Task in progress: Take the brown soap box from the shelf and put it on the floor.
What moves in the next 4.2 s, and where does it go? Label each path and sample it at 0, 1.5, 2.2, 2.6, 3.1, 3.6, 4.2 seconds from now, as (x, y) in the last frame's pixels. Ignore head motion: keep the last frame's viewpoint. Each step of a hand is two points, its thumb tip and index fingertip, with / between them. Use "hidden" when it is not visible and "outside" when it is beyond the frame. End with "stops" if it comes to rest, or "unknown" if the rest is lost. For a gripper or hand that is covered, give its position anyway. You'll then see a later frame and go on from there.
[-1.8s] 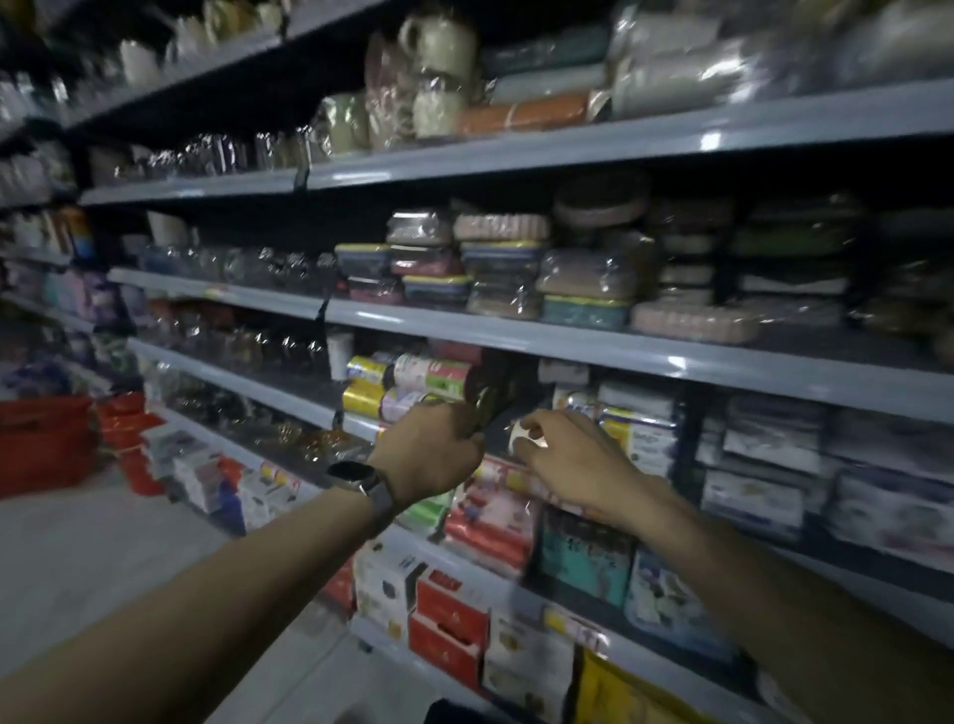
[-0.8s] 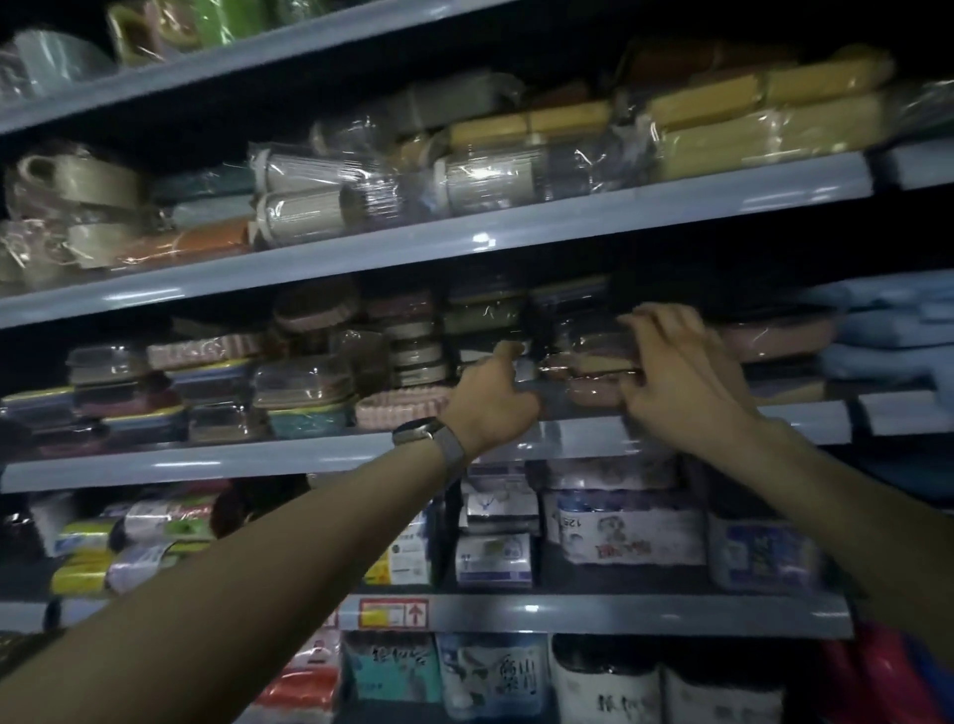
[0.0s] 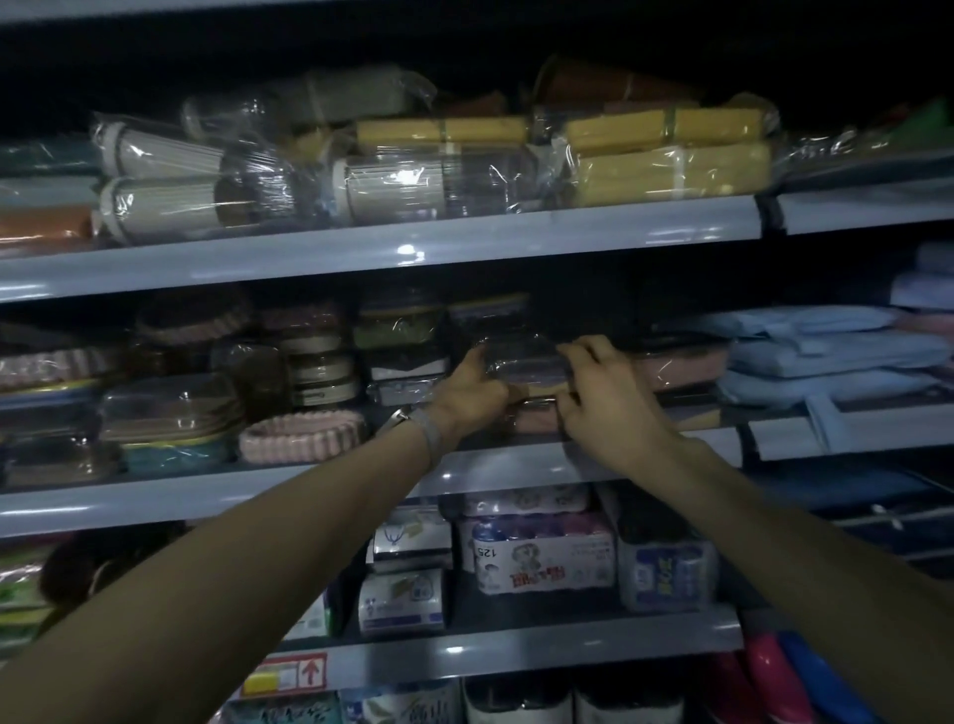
brown translucent soap box: (529, 369) (337, 414) outside outside outside hidden hidden
left hand: (527, 392)/(496, 354) (309, 403)/(290, 380) outside outside unknown
right hand: (567, 392)/(567, 347) (403, 373)/(402, 379) (31, 554)/(54, 555) outside outside outside outside

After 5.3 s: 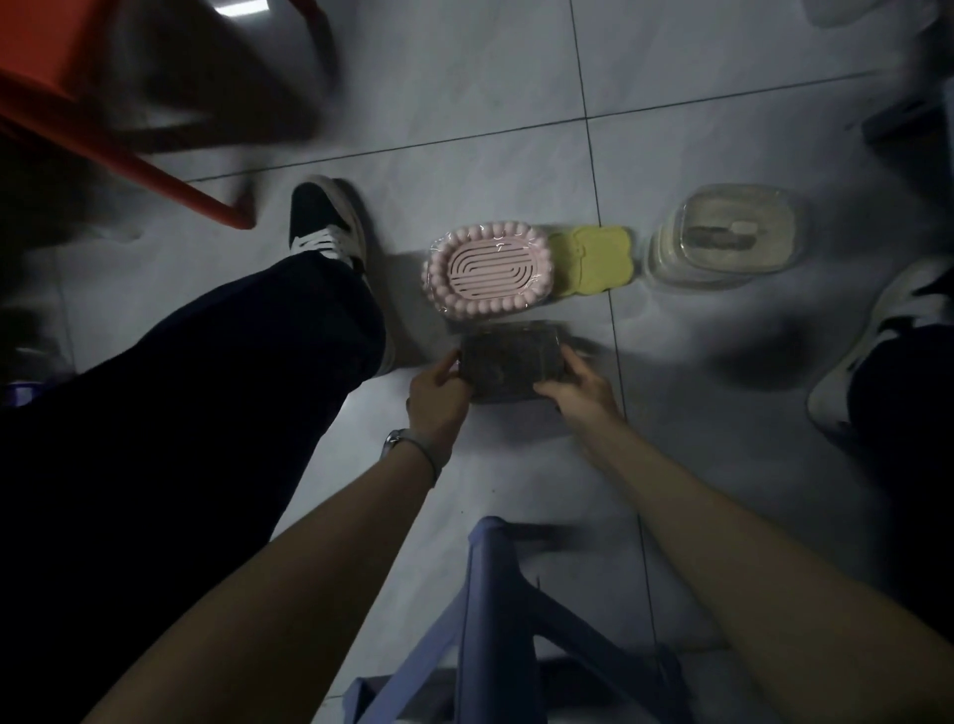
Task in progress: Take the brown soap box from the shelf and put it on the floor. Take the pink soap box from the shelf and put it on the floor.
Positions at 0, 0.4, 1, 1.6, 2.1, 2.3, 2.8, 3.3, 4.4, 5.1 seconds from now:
left hand: (470, 386)/(463, 351) (476, 397)/(472, 353) (491, 403)/(503, 404) outside/(938, 362) unknown
right hand: (538, 386)/(563, 348) (532, 397)/(550, 350) (569, 388)/(579, 357) outside unknown

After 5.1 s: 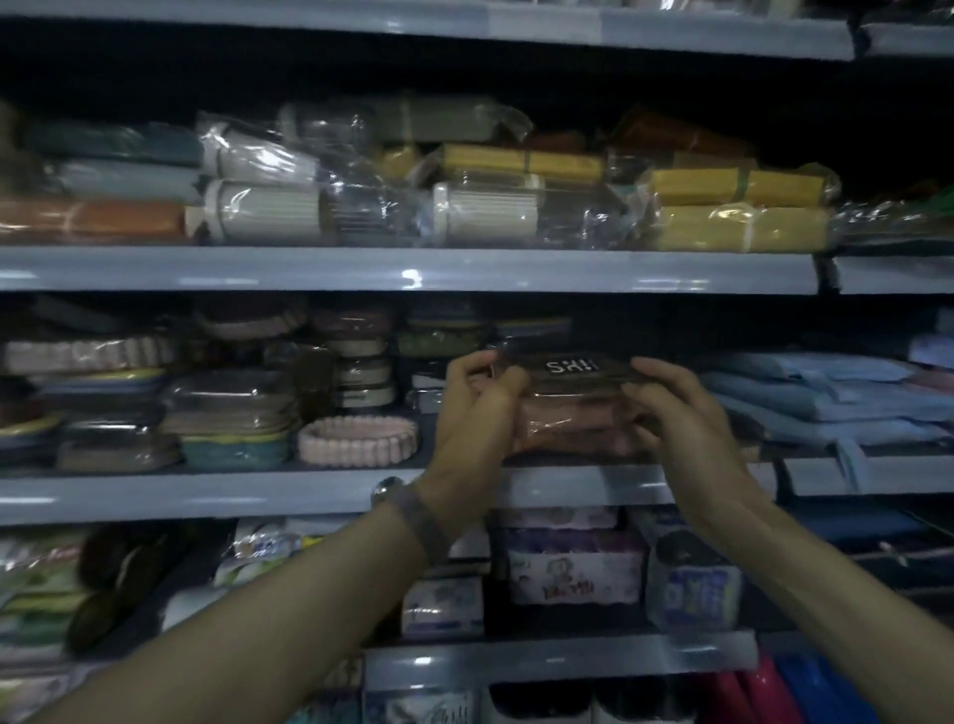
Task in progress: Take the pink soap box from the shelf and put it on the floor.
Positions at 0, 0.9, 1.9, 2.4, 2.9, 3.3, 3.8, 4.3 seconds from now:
pink soap box with lettered lid: (569, 400) outside outside outside outside outside outside outside
left hand: (523, 378)/(504, 358) outside outside outside outside outside outside outside
right hand: (624, 383)/(624, 360) (53, 683)/(58, 642) outside outside outside outside outside outside

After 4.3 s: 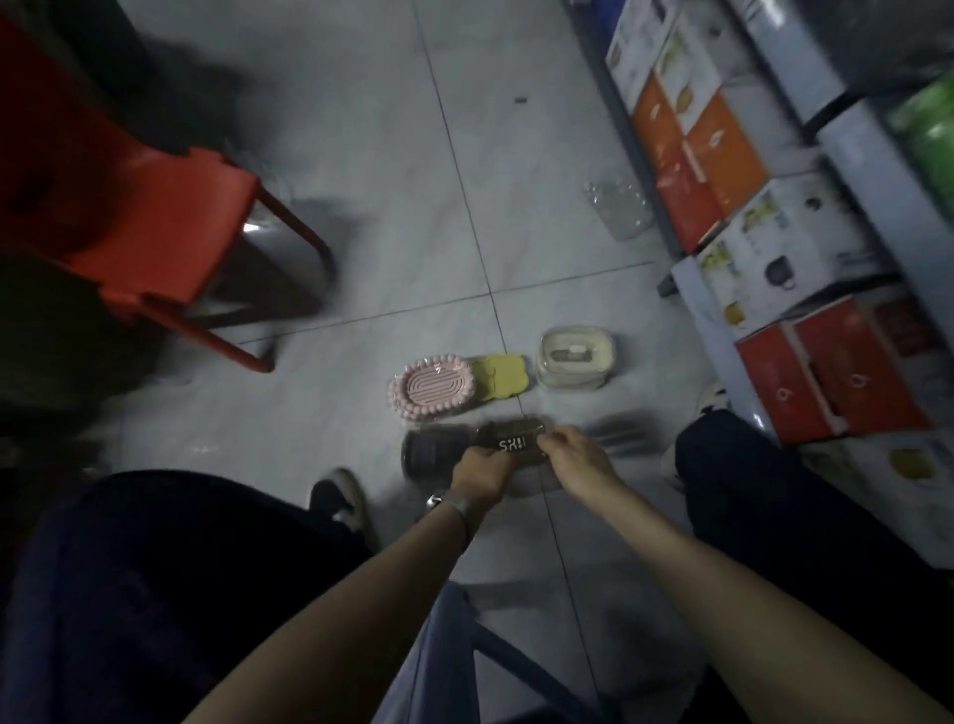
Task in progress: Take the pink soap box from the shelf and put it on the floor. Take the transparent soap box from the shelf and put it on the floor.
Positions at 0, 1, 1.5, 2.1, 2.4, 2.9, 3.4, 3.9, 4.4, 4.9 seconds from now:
left hand: (521, 458)/(521, 475) outside unknown
right hand: (540, 435)/(543, 436) outside unknown

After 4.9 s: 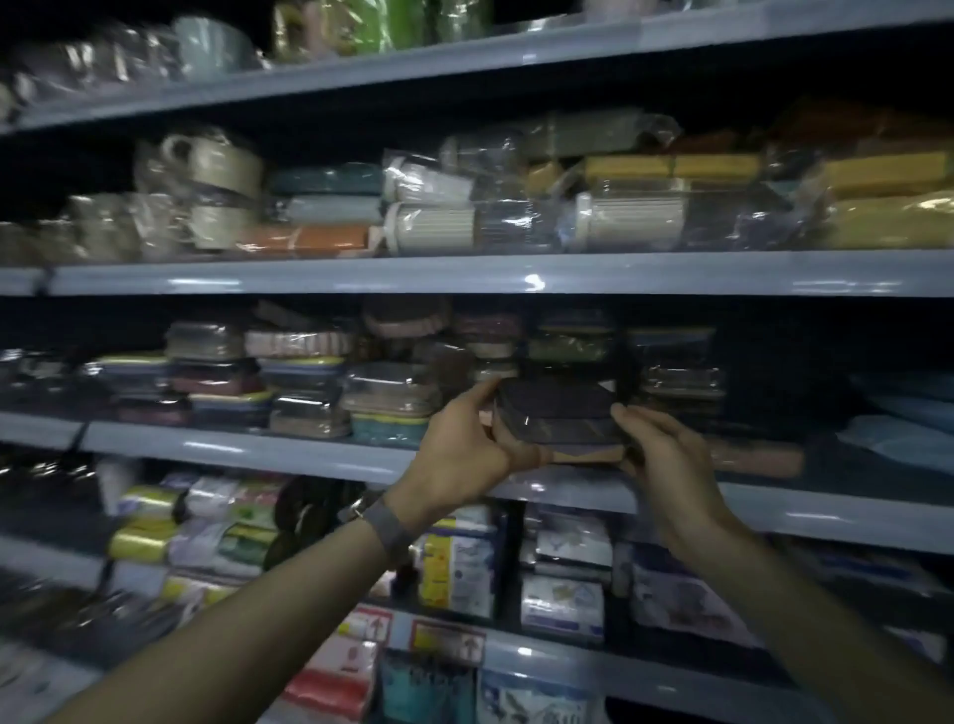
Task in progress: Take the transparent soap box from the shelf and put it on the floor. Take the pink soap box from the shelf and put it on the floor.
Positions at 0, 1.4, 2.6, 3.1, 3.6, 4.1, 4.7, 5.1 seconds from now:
transparent dark-tinted soap box: (558, 421) outside outside outside outside outside stops
left hand: (558, 458)/(530, 395) outside outside outside outside outside outside outside
right hand: (610, 409)/(606, 409) outside outside outside outside outside outside outside

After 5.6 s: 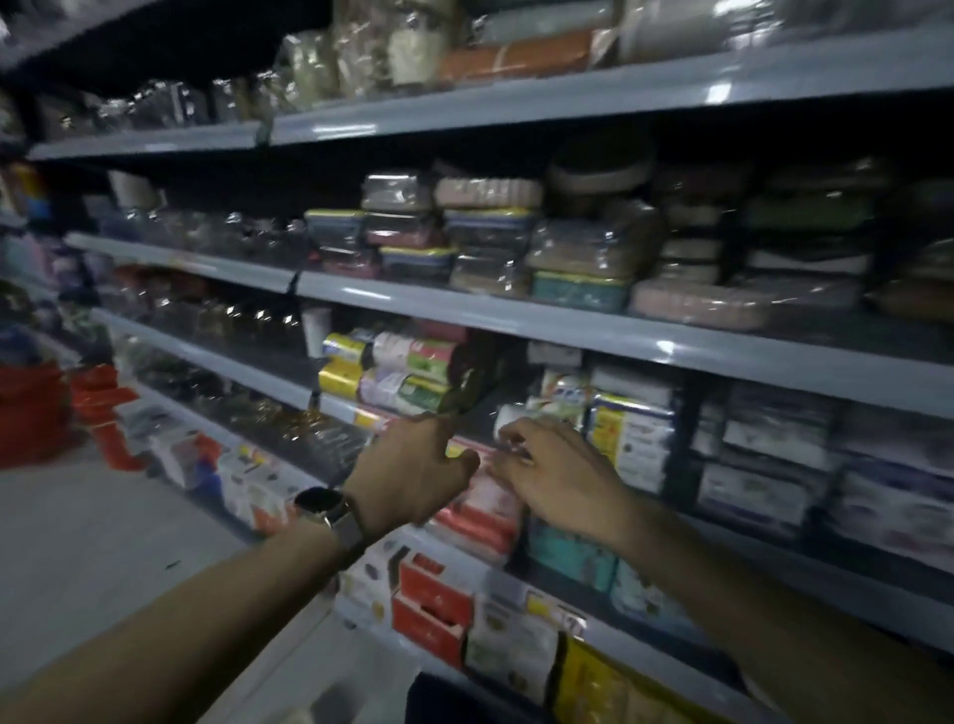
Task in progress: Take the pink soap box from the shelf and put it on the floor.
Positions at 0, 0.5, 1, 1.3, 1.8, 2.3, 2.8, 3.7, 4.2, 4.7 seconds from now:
pink soap box with lettered lid: hidden outside outside outside outside (932, 281) (590, 378) outside outside outside
left hand: (478, 449)/(471, 428) (757, 340)/(748, 308) outside outside outside (817, 286)/(821, 281) (527, 382)/(538, 388) outside outside outside
right hand: (496, 449)/(500, 436) (803, 347)/(795, 326) outside outside outside outside (636, 380)/(642, 361) (265, 722)/(255, 687) outside outside

